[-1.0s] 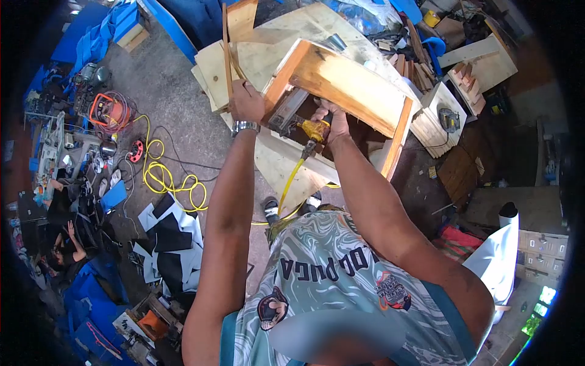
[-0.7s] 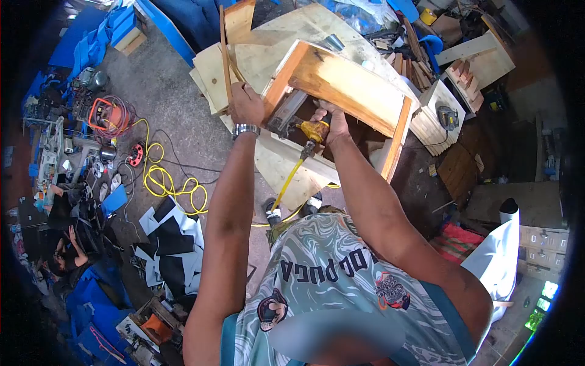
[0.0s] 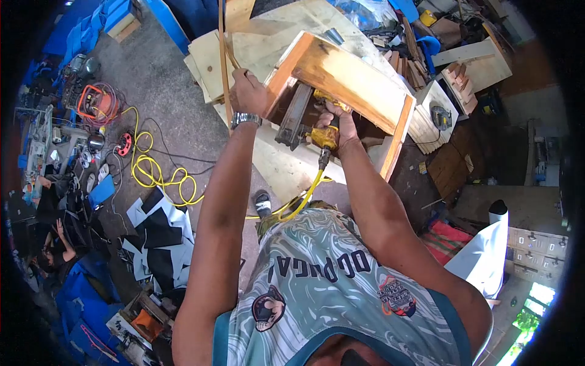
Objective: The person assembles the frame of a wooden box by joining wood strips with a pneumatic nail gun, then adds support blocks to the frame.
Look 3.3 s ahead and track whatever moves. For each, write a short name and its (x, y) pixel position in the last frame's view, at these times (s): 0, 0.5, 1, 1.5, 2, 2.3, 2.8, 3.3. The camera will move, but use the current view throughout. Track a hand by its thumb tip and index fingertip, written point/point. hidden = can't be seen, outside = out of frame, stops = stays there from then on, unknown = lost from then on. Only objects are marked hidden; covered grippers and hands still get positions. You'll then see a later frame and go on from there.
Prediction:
yellow pneumatic nail gun: (313, 115) (319, 123) (328, 122) (313, 87) (309, 81) (310, 80) (324, 67) (318, 67)
right hand: (328, 103)/(322, 106) (337, 106)/(333, 109) (331, 118)/(332, 127) (298, 63)/(316, 81) (293, 64)/(313, 82) (291, 66)/(314, 83) (308, 46)/(325, 68) (300, 51)/(319, 69)

